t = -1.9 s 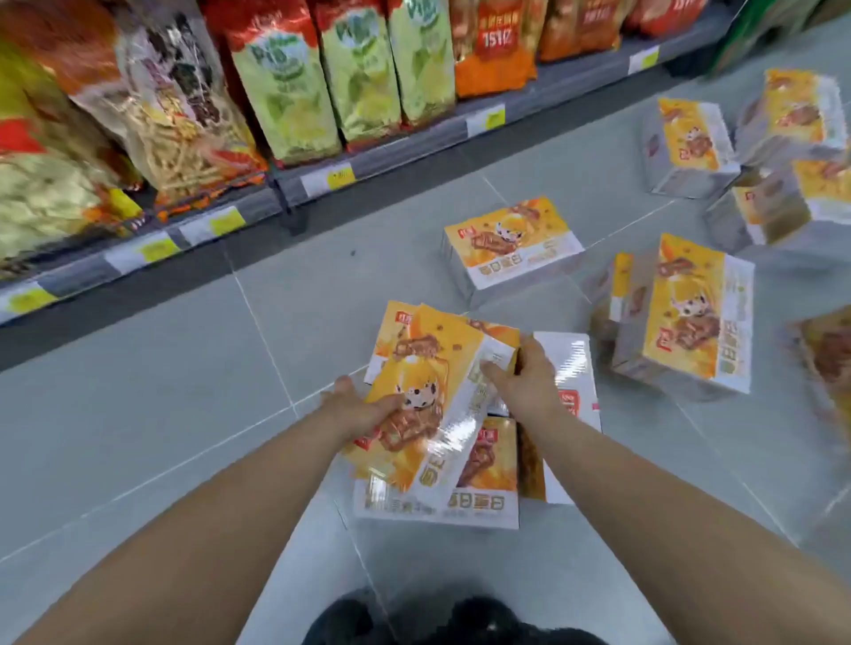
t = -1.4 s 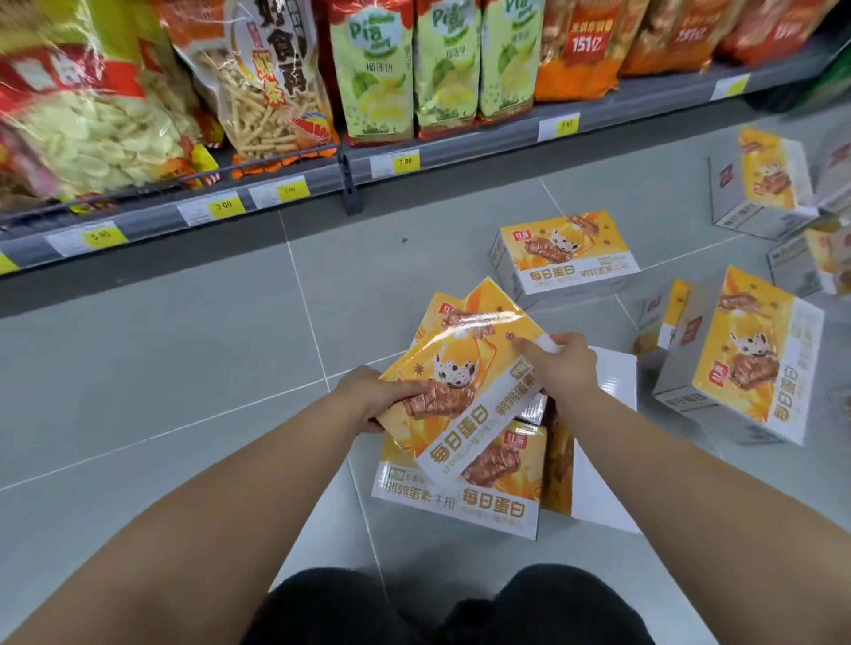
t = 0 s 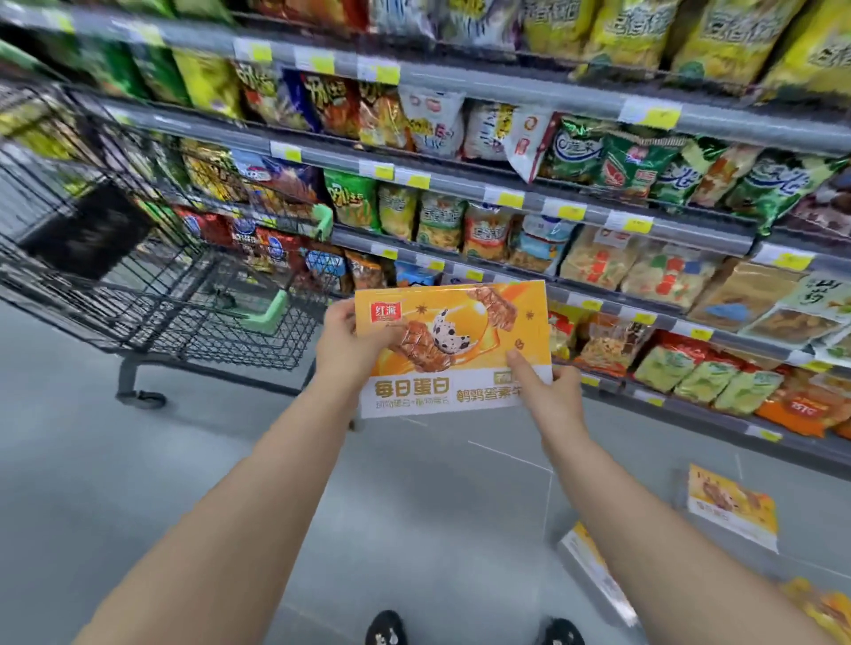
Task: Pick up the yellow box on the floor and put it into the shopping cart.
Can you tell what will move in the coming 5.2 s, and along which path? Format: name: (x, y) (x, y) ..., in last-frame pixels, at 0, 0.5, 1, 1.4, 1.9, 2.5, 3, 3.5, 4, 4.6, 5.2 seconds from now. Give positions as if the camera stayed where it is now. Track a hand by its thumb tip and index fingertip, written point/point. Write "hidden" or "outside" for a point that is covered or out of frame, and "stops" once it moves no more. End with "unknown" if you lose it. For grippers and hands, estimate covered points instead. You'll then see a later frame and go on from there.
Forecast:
yellow and white snack box: (453, 347) (327, 249) (244, 204) (208, 223) (219, 259) stops
left hand: (405, 330)/(374, 312) (272, 233)/(241, 220) (192, 190)/(179, 194) (165, 206)/(157, 204) (191, 240)/(186, 247) (240, 210)/(247, 213) (317, 194)/(315, 187) (467, 323)/(472, 320) (632, 451)/(645, 454) (643, 522)/(646, 523) (595, 531)/(586, 524)
right hand: (507, 350)/(532, 369) (373, 240)/(392, 266) (281, 190)/(301, 210) (234, 217)/(263, 237) (231, 264)/(257, 276) (250, 223)/(251, 224) (331, 226)/(328, 215) (500, 382)/(508, 378) (682, 561)/(693, 559) (688, 598)/(698, 604) (632, 590)/(638, 598)

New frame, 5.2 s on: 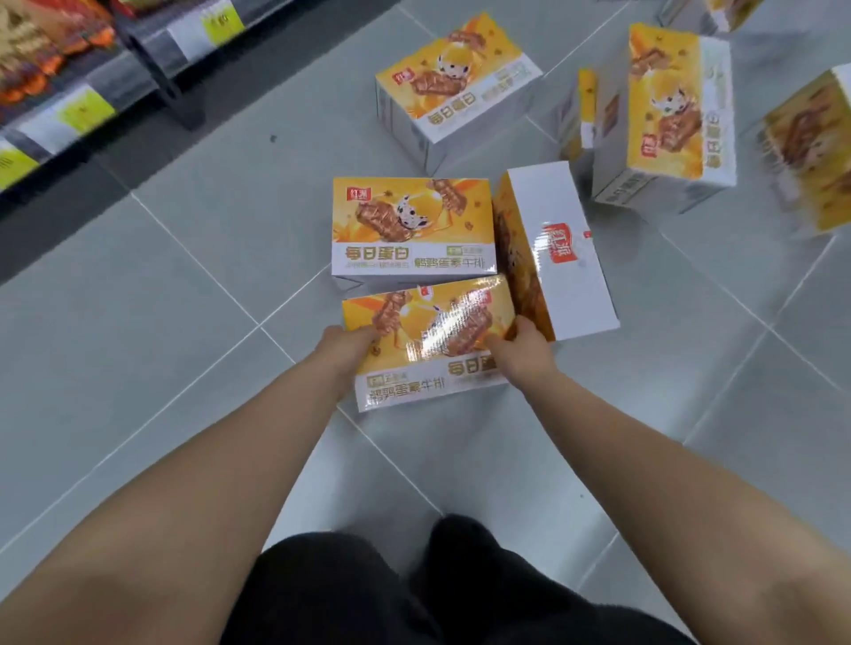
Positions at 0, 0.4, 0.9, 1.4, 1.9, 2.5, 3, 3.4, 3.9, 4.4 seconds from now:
yellow and white snack box: (431, 340) (399, 358) (63, 252) hidden hidden hidden hidden hidden hidden hidden
left hand: (378, 336)/(364, 335) (359, 310)/(328, 335) unknown
right hand: (490, 338)/(503, 331) (438, 315)/(471, 342) unknown

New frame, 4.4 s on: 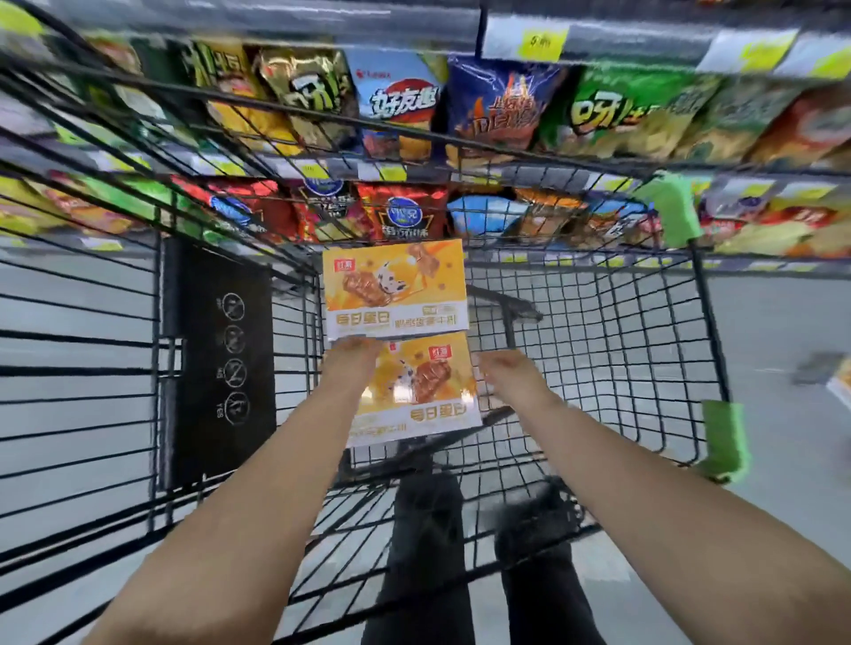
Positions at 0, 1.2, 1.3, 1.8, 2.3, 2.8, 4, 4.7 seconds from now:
left hand: (378, 342)/(384, 351) outside outside outside outside outside outside outside
right hand: (476, 361)/(472, 362) outside outside outside outside outside outside outside

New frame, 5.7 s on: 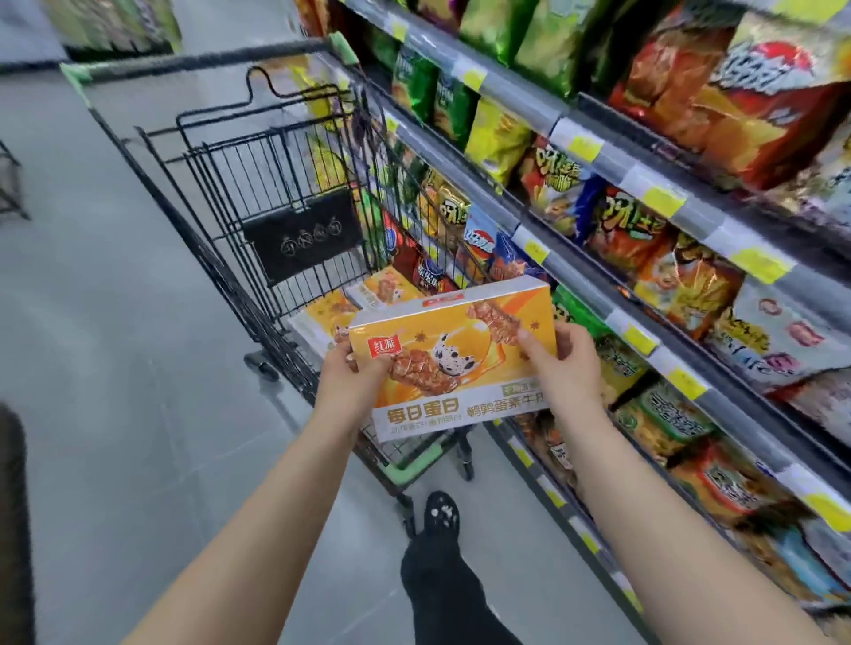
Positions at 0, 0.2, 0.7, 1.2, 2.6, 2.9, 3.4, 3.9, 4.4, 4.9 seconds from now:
yellow and white snack box: (456, 360) (435, 340) (423, 400) (415, 397) hidden hidden hidden hidden hidden hidden
left hand: (389, 354)/(369, 342) (384, 327)/(366, 325) (380, 369)/(365, 386) (382, 356)/(368, 373) unknown
right hand: (519, 328)/(540, 324) (486, 287)/(498, 283) (450, 341)/(455, 342) (440, 335)/(437, 329) unknown

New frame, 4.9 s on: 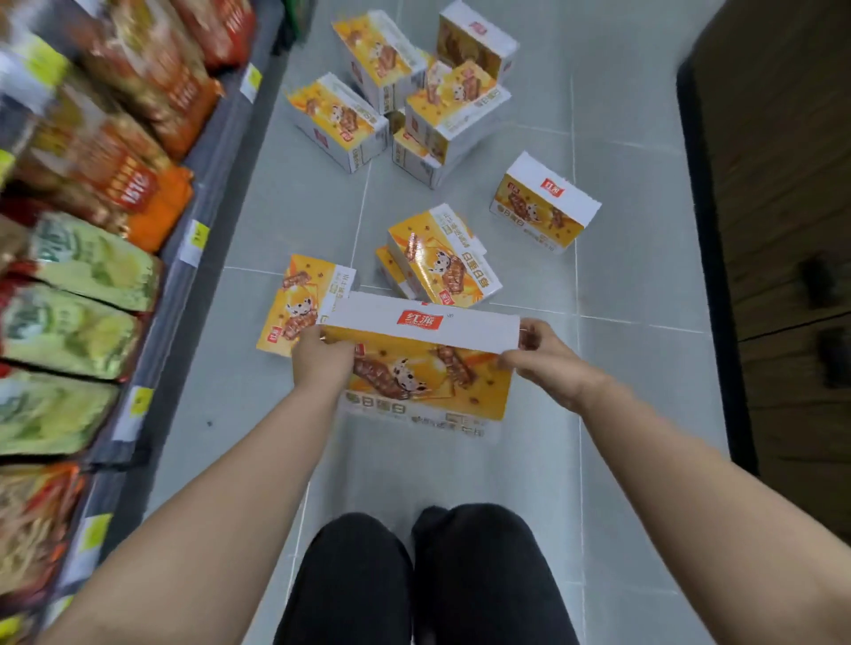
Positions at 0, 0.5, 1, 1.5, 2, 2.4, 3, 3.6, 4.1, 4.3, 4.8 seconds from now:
yellow and white snack box: (419, 362) (284, 429) hidden hidden hidden hidden hidden hidden hidden hidden hidden

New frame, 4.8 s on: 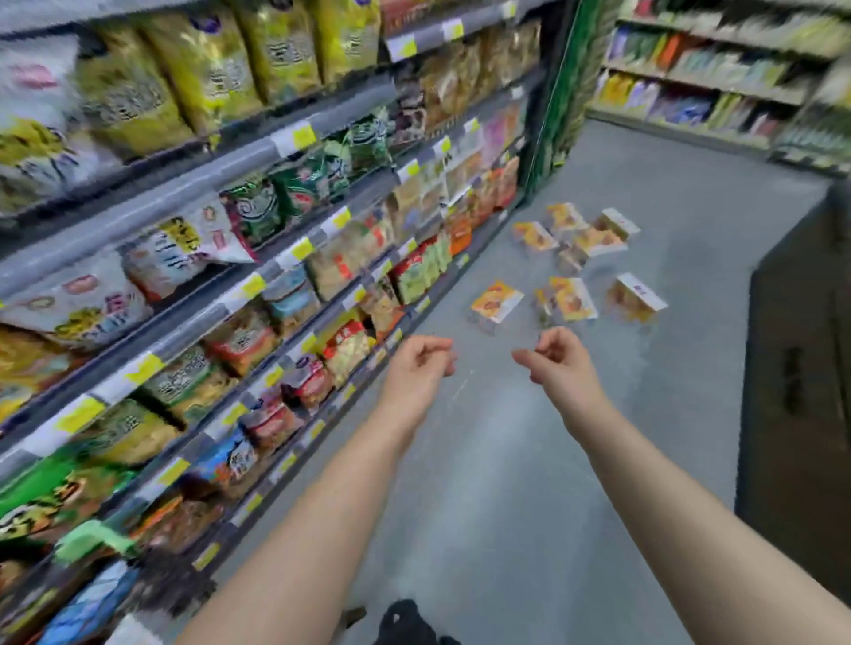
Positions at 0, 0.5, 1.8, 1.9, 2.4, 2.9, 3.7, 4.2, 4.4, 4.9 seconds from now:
yellow and white snack box: (496, 303) (496, 303) (496, 303) (496, 303) (496, 303) (498, 302) (520, 193) (532, 219) (527, 252) (514, 412)
left hand: (441, 353)/(451, 343) (465, 249)/(474, 241) (502, 227)/(504, 228) (502, 242)/(503, 241) (494, 302)/(486, 316) (492, 287)/(481, 306) (515, 169)/(498, 192) (538, 213)/(534, 227) (545, 248)/(537, 273) (565, 448)/(559, 489)
right hand: (515, 356)/(542, 352) (534, 273)/(540, 263) (535, 215)/(538, 214) (529, 230)/(533, 227) (507, 288)/(516, 284) (504, 287)/(511, 297) (538, 174)/(545, 184) (547, 193)/(543, 189) (540, 217)/(526, 215) (507, 347)/(491, 345)

